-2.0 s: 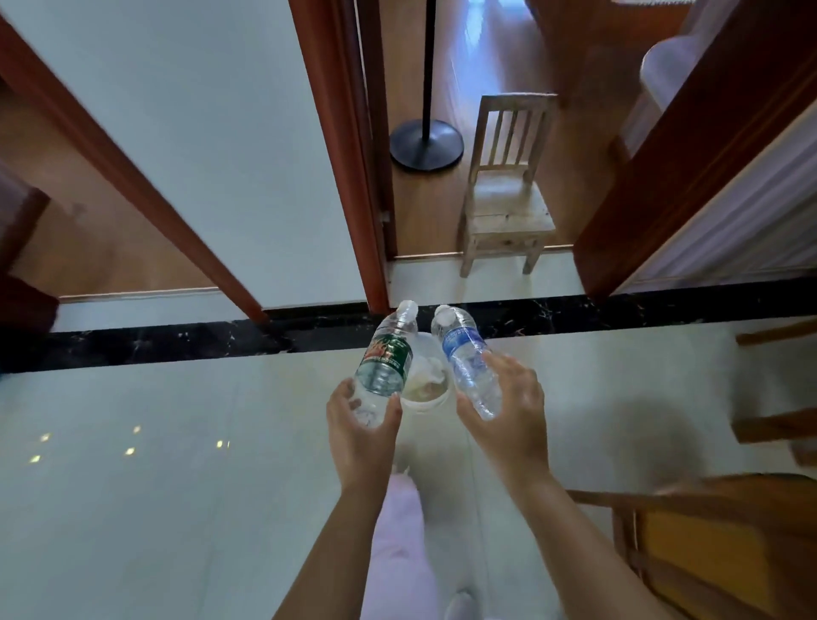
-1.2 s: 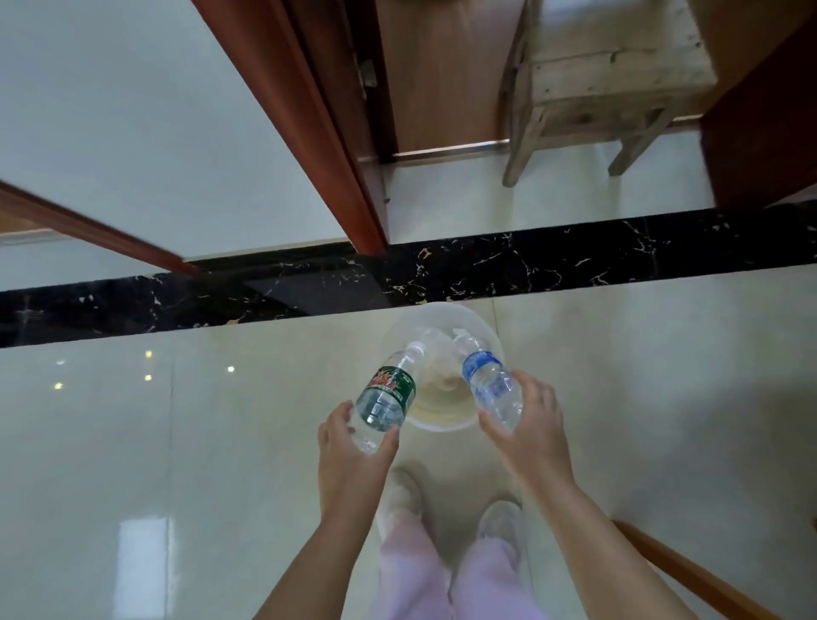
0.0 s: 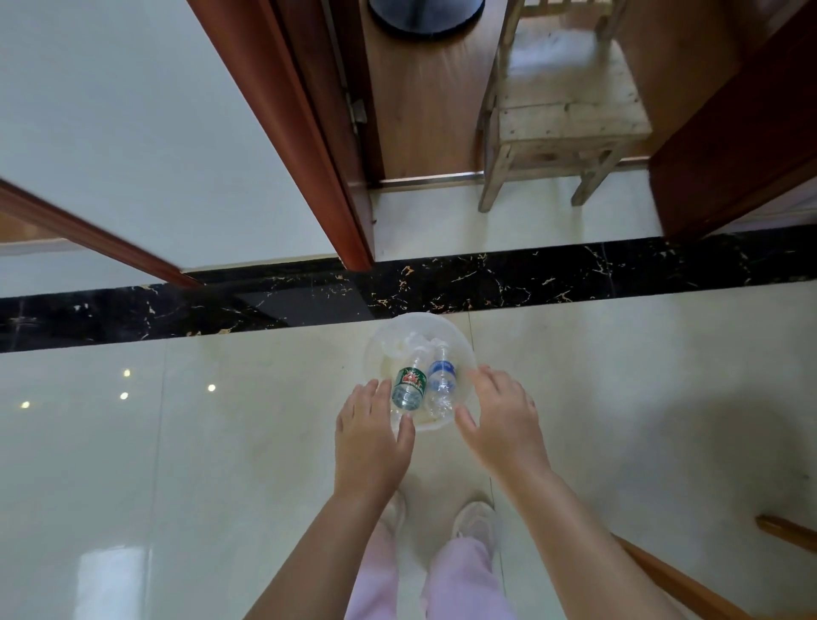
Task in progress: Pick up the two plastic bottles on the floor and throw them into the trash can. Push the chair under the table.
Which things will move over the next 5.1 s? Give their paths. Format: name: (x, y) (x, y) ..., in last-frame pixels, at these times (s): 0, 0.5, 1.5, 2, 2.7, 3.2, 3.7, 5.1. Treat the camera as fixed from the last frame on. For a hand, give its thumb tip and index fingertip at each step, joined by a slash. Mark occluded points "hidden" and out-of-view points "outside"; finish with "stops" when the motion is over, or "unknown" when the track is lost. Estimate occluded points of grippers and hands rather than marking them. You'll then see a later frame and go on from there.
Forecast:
orange-brown wooden dining chair: (689, 588) (689, 588) (689, 588) (689, 588) outside outside outside outside
left hand: (407, 411)/(385, 386) (442, 400)/(411, 342) unknown
right hand: (462, 418)/(470, 382) (524, 440)/(540, 376) unknown

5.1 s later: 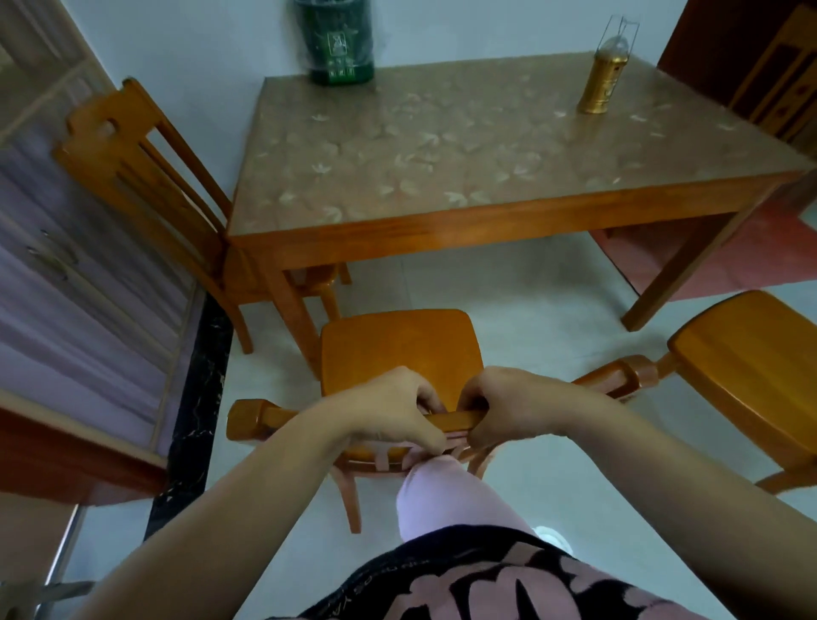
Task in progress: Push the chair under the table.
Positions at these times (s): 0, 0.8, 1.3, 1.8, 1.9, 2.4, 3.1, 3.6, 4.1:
orange-brown wooden dining chair: (408, 377) (439, 330) (431, 278) (423, 277) (425, 277) (423, 276) (426, 286) (428, 292) (432, 287)
left hand: (445, 447)/(447, 433) (448, 350)/(455, 340) (431, 273)/(438, 267) (442, 272)/(449, 263) (441, 274)/(449, 264) (448, 262)/(444, 256) (444, 260)/(433, 255) (435, 266)/(426, 259) (444, 261)/(433, 252)
right hand: (464, 443)/(466, 435) (474, 352)/(461, 347) (453, 275)/(448, 277) (466, 270)/(452, 272) (466, 273)/(452, 274) (456, 273)/(442, 265) (461, 265)/(457, 257) (461, 267)/(457, 260) (470, 261)/(463, 253)

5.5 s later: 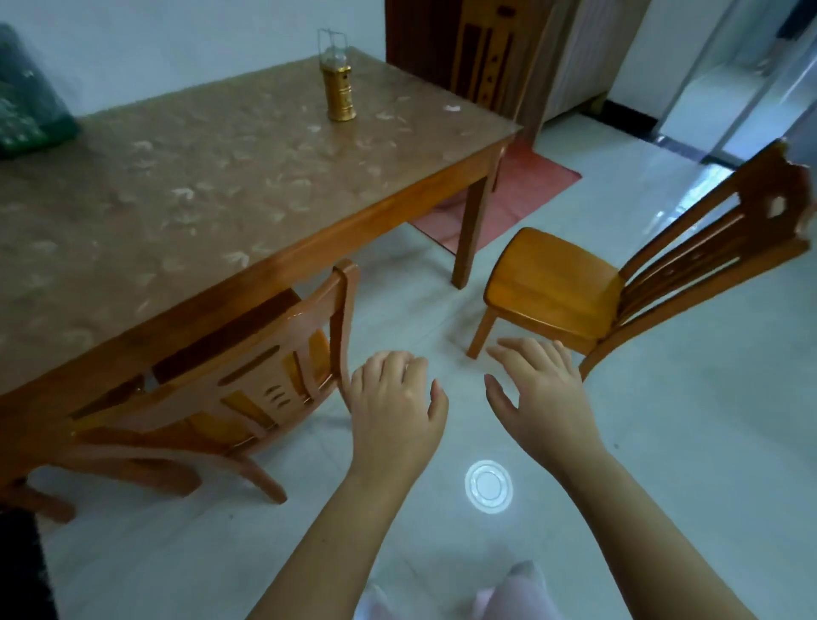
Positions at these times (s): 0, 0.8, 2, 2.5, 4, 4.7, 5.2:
orange-brown wooden dining chair: (600, 294) (600, 294) (600, 294) (595, 278) (581, 287) (574, 280) (558, 270)
left hand: (435, 381)/(422, 375) outside/(799, 315) outside (808, 174)/(783, 172) (794, 199)/(775, 211) (795, 208)/(777, 213) (762, 193)/(750, 200)
right hand: (486, 380)/(489, 353) outside outside (816, 179)/(789, 170) (796, 201)/(794, 196) (796, 202)/(793, 200) (769, 190)/(763, 188)

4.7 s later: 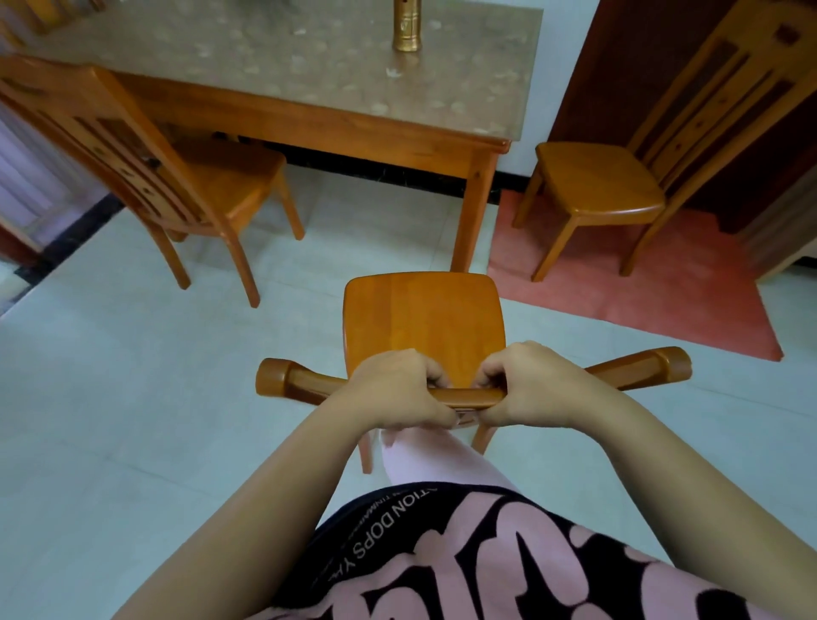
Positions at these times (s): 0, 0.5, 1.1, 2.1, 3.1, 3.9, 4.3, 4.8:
orange-brown wooden dining chair: (428, 348) (421, 317) (391, 264) (336, 196) (332, 192) (328, 192) (326, 191) (325, 185)
left hand: (457, 419)/(450, 407) (409, 327)/(401, 327) (339, 183)/(336, 189) (256, 105)/(265, 110) (246, 111)/(264, 114) (253, 111)/(266, 112) (258, 109)/(266, 109) (257, 107)/(255, 100)
right hand: (473, 415)/(478, 409) (415, 331)/(425, 326) (354, 180)/(361, 182) (262, 101)/(270, 104) (259, 111)/(267, 116) (259, 110)/(267, 114) (277, 111)/(279, 110) (283, 119)/(287, 112)

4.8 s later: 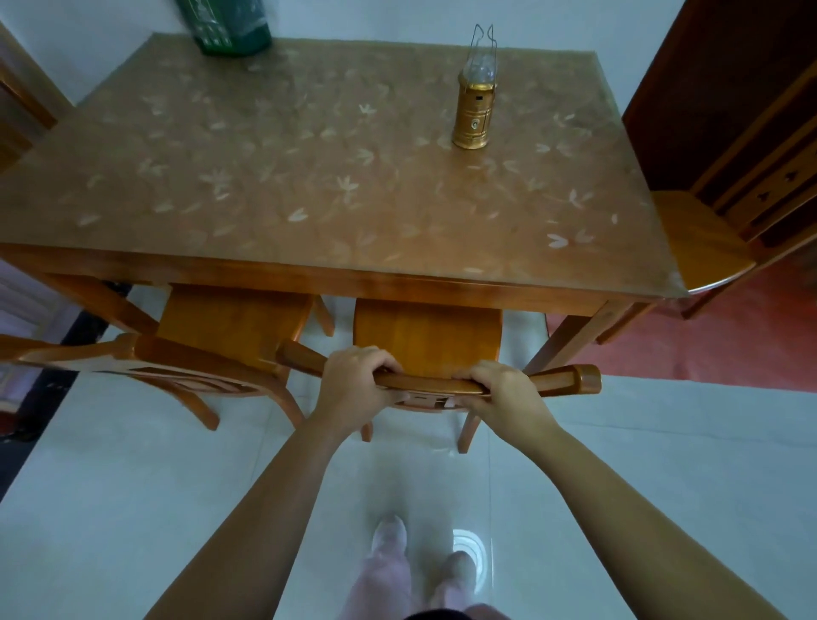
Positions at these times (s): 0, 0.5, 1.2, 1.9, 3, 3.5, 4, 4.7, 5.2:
left hand: (414, 387)/(407, 374) (416, 387)/(408, 370) (424, 358)/(418, 340) (724, 376)/(718, 352) outside outside outside outside outside
right hand: (454, 397)/(449, 377) (459, 393)/(449, 370) (466, 354)/(475, 337) (801, 394)/(797, 379) outside outside outside outside outside

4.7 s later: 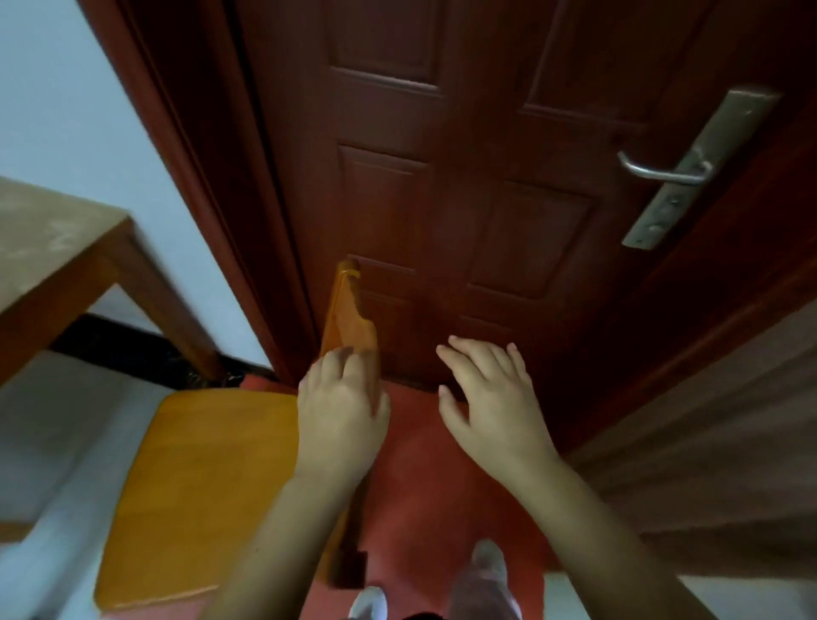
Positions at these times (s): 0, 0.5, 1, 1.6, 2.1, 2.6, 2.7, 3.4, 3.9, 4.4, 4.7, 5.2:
orange-brown wooden dining chair: (274, 473) (274, 473) (289, 465) (282, 468) (278, 469) (267, 468) (256, 470) (162, 464) (149, 457) (142, 460) (134, 453) (96, 422)
left hand: (377, 387)/(360, 362) (382, 395)/(349, 388) (384, 388)/(356, 389) (375, 388)/(352, 393) (384, 385)/(361, 393) (379, 401)/(361, 402) (371, 406)/(355, 405) (218, 416)/(207, 412) (156, 434)/(148, 424) (148, 443)/(141, 434) (133, 444)/(128, 435) (64, 404)/(58, 397)
right hand: (444, 386)/(438, 351) (413, 373)/(386, 347) (389, 373)/(359, 357) (378, 379)/(357, 387) (380, 382)/(357, 394) (380, 378)/(361, 392) (373, 382)/(353, 396) (227, 398)/(207, 405) (169, 409)/(148, 416) (161, 416)/(142, 429) (146, 416)/(127, 430) (77, 379)/(57, 392)

